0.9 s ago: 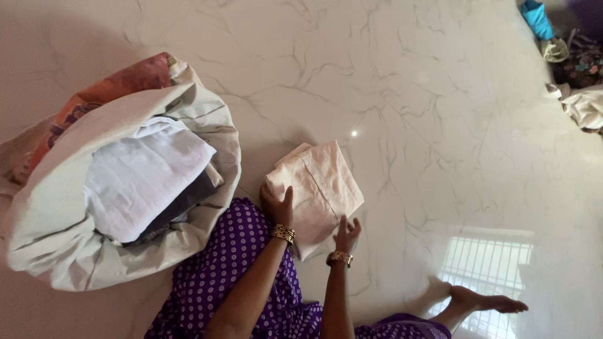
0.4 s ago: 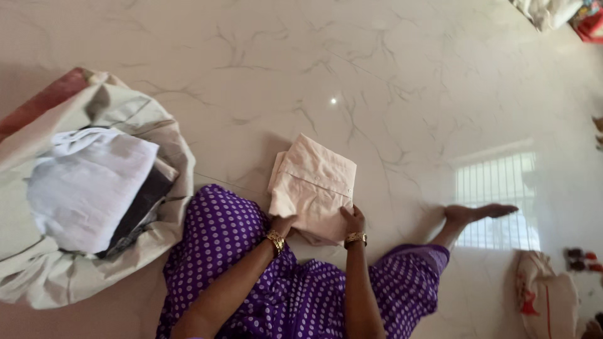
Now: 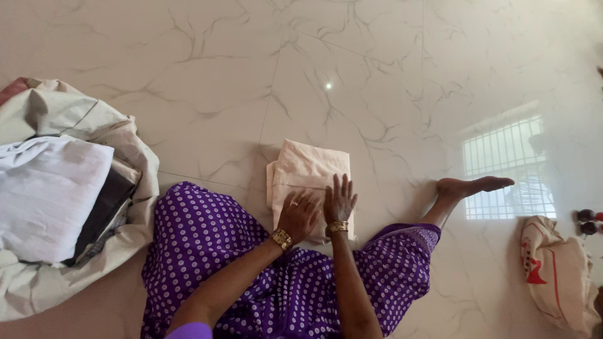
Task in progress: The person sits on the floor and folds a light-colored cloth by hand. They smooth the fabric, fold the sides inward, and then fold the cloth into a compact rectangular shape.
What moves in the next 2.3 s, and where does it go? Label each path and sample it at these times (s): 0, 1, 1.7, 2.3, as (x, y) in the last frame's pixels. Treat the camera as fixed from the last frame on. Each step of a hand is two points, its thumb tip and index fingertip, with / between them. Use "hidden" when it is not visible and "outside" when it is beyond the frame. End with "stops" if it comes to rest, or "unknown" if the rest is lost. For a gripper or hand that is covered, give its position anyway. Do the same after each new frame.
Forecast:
pale peach folded cloth: (309, 184) (306, 189) (315, 192) (314, 201)
left hand: (316, 215)/(314, 201) (286, 190)/(276, 170) (303, 204)/(300, 182) (288, 193)/(284, 176)
right hand: (328, 189)/(337, 177) (344, 179)/(353, 173) (320, 207)/(345, 199) (332, 211)/(352, 206)

